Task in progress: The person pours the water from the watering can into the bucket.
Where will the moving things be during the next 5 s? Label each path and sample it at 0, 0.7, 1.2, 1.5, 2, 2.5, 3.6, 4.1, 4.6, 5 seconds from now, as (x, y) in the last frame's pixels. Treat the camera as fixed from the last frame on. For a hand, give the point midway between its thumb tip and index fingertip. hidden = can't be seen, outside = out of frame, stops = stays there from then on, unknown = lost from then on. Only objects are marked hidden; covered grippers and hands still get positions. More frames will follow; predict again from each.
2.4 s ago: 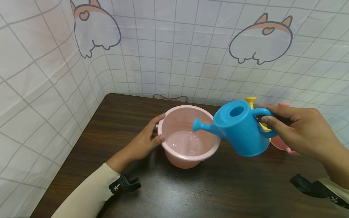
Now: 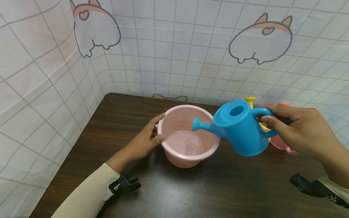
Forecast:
right hand: (260, 114) (260, 114) (259, 113) (258, 112) (256, 111) (255, 110) (251, 109) stops

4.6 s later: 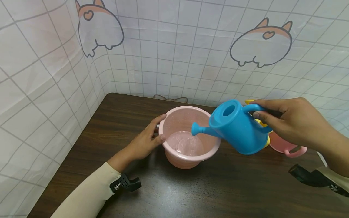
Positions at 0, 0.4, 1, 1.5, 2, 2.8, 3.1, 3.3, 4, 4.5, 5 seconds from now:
blue watering can: (238, 128) (238, 128) (238, 127) (238, 126) (237, 126) (236, 124) (235, 123) (234, 123) (233, 122) stops
right hand: (252, 110) (251, 109) (250, 109) (249, 109) (246, 107) (239, 106) (235, 104) (233, 104) (226, 101) (222, 100) (222, 100)

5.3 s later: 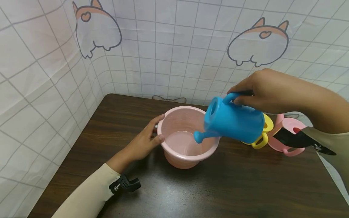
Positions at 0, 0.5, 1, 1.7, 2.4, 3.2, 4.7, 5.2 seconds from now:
blue watering can: (234, 121) (252, 126) (258, 134) (258, 119) (243, 117) (236, 121) stops
right hand: (229, 100) (256, 109) (270, 131) (263, 130) (244, 125) (234, 128) (262, 136) (258, 139)

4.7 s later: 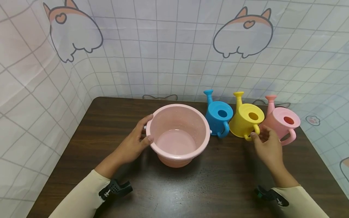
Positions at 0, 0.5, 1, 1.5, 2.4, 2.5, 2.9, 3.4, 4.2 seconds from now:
yellow watering can: (247, 120) (247, 119) (247, 119) (250, 118) (261, 104) (261, 103) (250, 108) hidden hidden
right hand: (253, 128) (249, 131) (252, 131) (256, 129) (274, 115) (275, 115) (270, 119) (263, 126) (252, 135)

